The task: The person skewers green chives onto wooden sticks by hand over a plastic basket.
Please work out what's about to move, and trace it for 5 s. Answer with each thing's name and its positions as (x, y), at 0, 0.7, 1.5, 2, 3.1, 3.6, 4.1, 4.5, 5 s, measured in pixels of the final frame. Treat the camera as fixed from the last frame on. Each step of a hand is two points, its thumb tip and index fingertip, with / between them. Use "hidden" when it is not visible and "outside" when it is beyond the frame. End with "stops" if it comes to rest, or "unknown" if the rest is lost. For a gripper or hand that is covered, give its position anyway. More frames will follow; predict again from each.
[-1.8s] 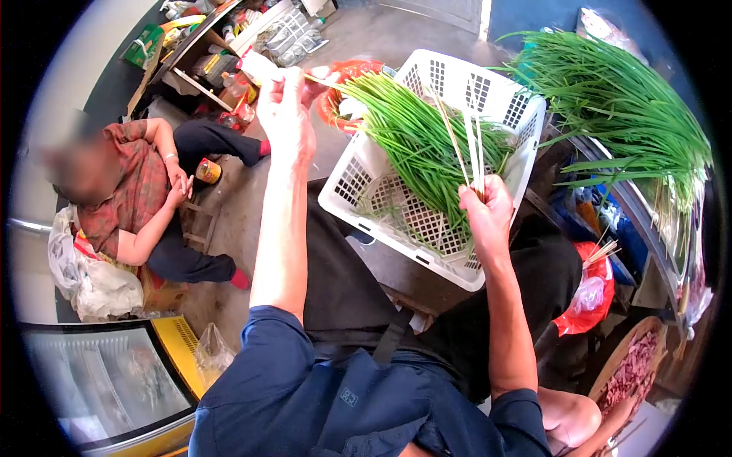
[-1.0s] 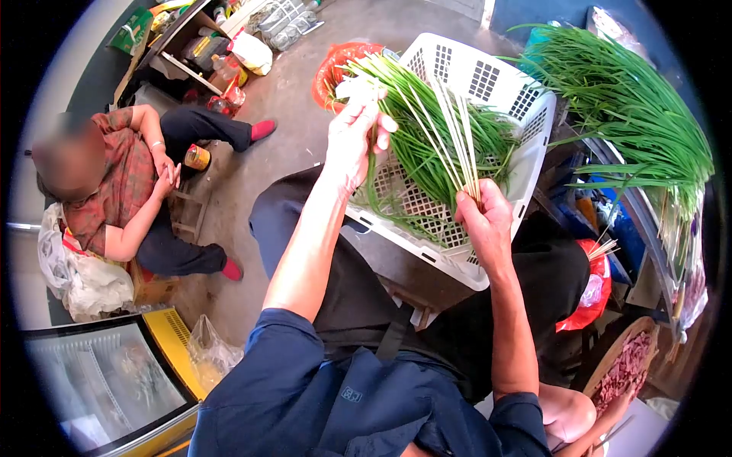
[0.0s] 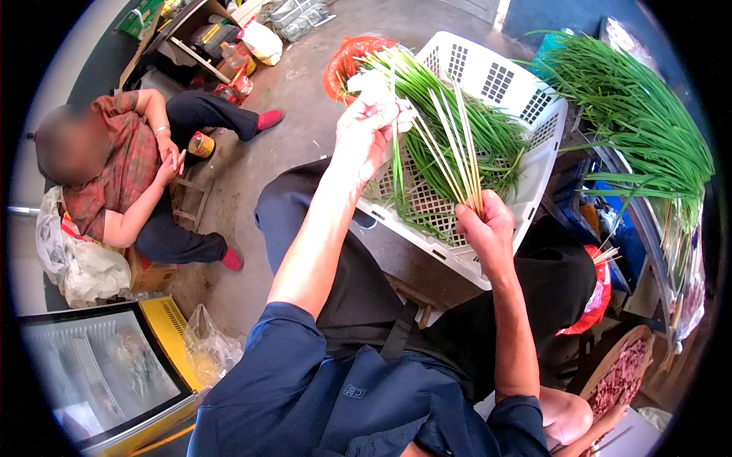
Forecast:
bunch of wooden skewers: (462, 158) (469, 161) (487, 163) (514, 175) (545, 169) (544, 170) (546, 174) (540, 171) (519, 181)
green chive stalk: (396, 149) (399, 151) (394, 149) (395, 157) (475, 184) (479, 185) (477, 189) (473, 190) (459, 196)
green chive stalk: hidden hidden hidden hidden hidden hidden (386, 107) (379, 89) (394, 143)
left hand: (392, 107)/(393, 99) (389, 102)/(391, 94) (397, 107)/(401, 105) (405, 116)/(410, 114) (402, 121)/(399, 124) (387, 108)/(393, 122) (386, 105)/(376, 107) (359, 75)/(358, 77) (404, 98)/(409, 97)
right hand: (461, 209)/(466, 214) (466, 210)/(468, 219) (471, 212)/(473, 220) (476, 219)/(478, 225) (503, 205)/(502, 210) (500, 208)/(499, 214) (500, 213)/(499, 219) (494, 212)/(494, 219) (482, 218)/(483, 224)

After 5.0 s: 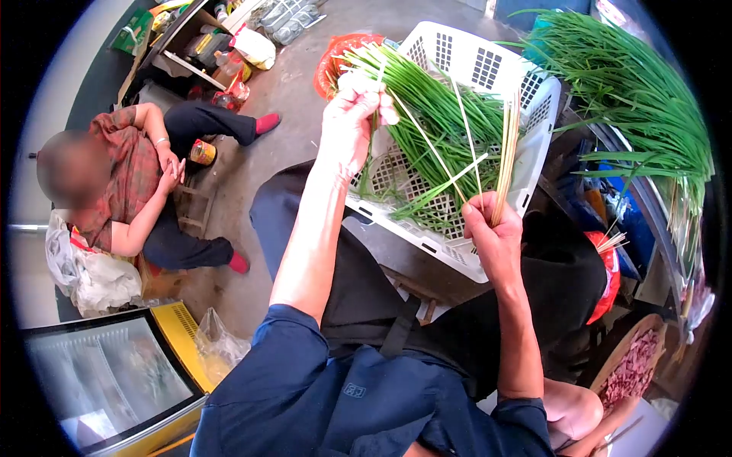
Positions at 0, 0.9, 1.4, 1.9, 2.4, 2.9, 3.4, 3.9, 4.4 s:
bunch of wooden skewers: (504, 166) (502, 161) (512, 162) (533, 173) (523, 159) (520, 163) (514, 164) (508, 163) (508, 165)
green chive stalk: (371, 137) (383, 136) (390, 133) (395, 134) (442, 171) (442, 174) (437, 175) stops
green chive stalk: hidden hidden hidden hidden hidden (366, 100) (340, 122) (382, 134) (384, 135)
left hand: (376, 91)/(382, 90) (381, 96)/(375, 96) (384, 97)/(385, 96) (392, 110)/(400, 110) (422, 133)/(420, 130) (366, 101)/(357, 101) (332, 70)/(336, 65) (387, 99)/(393, 87) (384, 96)/(387, 81)

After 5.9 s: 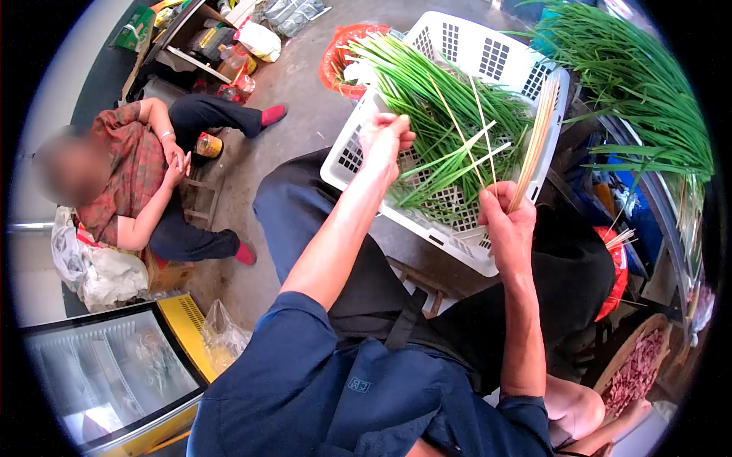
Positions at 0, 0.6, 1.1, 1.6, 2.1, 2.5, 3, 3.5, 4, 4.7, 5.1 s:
bunch of wooden skewers: (533, 149) (527, 152) (550, 160) (550, 164) (534, 165) (532, 164) (536, 167) (539, 169) (544, 161) stops
green chive stalk: (462, 171) (457, 173) (471, 173) (468, 177) (453, 183) (451, 184) (451, 186) (451, 188) (462, 177) stops
green chive stalk: (455, 153) (450, 152) (463, 153) (461, 155) (447, 162) (443, 163) (444, 165) (445, 167) hidden hidden hidden
green chive stalk: hidden hidden (391, 98) (391, 123) (393, 122) (392, 121) (393, 123) (394, 126) (452, 156) stops
green chive stalk: hidden hidden hidden hidden hidden hidden hidden hidden hidden (379, 74) (354, 62)
left hand: (407, 116)/(399, 118) (390, 89)/(391, 100) (388, 92)/(382, 95) (387, 79)/(380, 80) (388, 89)/(399, 88) (385, 88)/(393, 84) (389, 90)/(394, 88) (393, 100)/(402, 103) (425, 116)/(424, 115) (371, 66)/(370, 68) (325, 51)/(328, 59)
right hand: (483, 193)/(484, 199) (476, 199)/(477, 204) (487, 203)/(487, 209) (486, 205)/(486, 212) (474, 208)/(475, 213) (471, 207)/(471, 214) unknown

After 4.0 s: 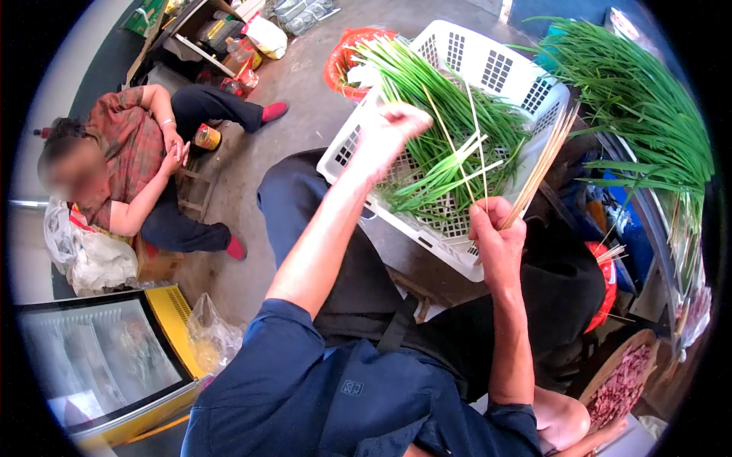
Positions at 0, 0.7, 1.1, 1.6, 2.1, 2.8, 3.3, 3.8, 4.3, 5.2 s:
green chive stalk: hidden (383, 78) (361, 63) (403, 122) (403, 123) (401, 124) (402, 124) (400, 127) (450, 159) hidden
left hand: (425, 122)/(424, 121) (376, 69)/(375, 71) (333, 51)/(335, 59) (394, 82)/(391, 82) (405, 93)/(395, 94) (400, 89)/(399, 89) (405, 87)/(402, 86) (406, 98)/(408, 95) (382, 84)/(370, 87) (365, 63)/(367, 62)

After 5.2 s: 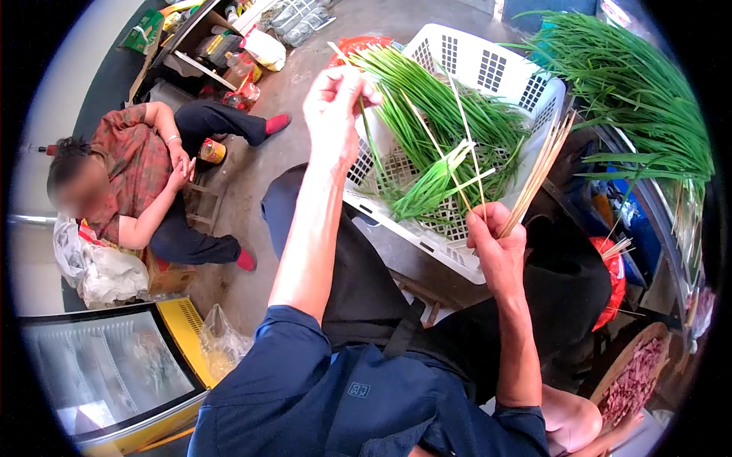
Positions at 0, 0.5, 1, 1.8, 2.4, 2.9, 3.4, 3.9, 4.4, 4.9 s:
green chive stalk: (366, 120) (396, 126) (394, 128) (393, 131) (393, 132) (386, 132) (444, 161) hidden hidden hidden
green chive stalk: hidden hidden hidden hidden hidden hidden hidden (378, 86) (344, 78) (396, 126)
left hand: (355, 75)/(357, 73) (396, 96)/(393, 98) (391, 94)/(400, 92) (386, 92)/(395, 93) (386, 93)/(390, 96) (381, 95)/(387, 99) (447, 143)/(449, 142) (371, 78)/(367, 80) (331, 53)/(330, 56) (394, 92)/(400, 89)

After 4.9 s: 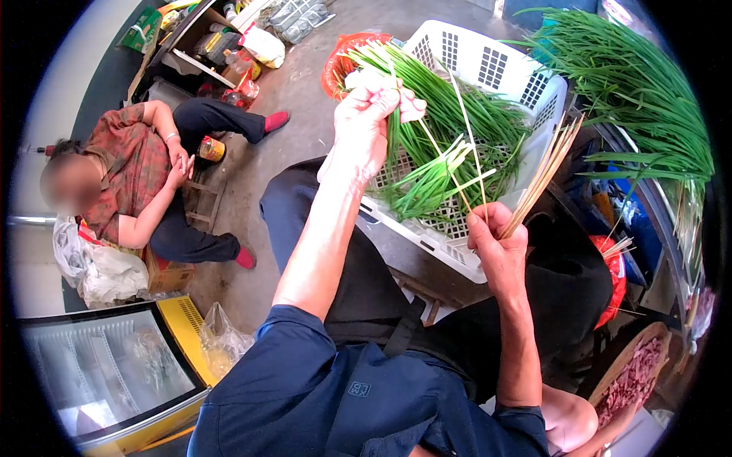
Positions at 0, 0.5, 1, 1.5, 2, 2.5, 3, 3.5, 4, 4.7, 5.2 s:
green chive stalk: (396, 123) (395, 126) (394, 128) (447, 156) (451, 148) (446, 152) hidden hidden hidden hidden hidden
green chive stalk: hidden hidden hidden hidden hidden (373, 76) (385, 119) (394, 122) (393, 124) (435, 137) (449, 143)
left hand: (394, 89)/(400, 86) (393, 88)/(398, 87) (388, 92)/(401, 93) (453, 154)/(457, 146) (389, 72)/(371, 79) (361, 63)/(357, 70) (382, 84)/(381, 82) (394, 88)/(405, 86) (394, 90)/(401, 87) (441, 132)/(447, 130) (377, 74)/(364, 76)

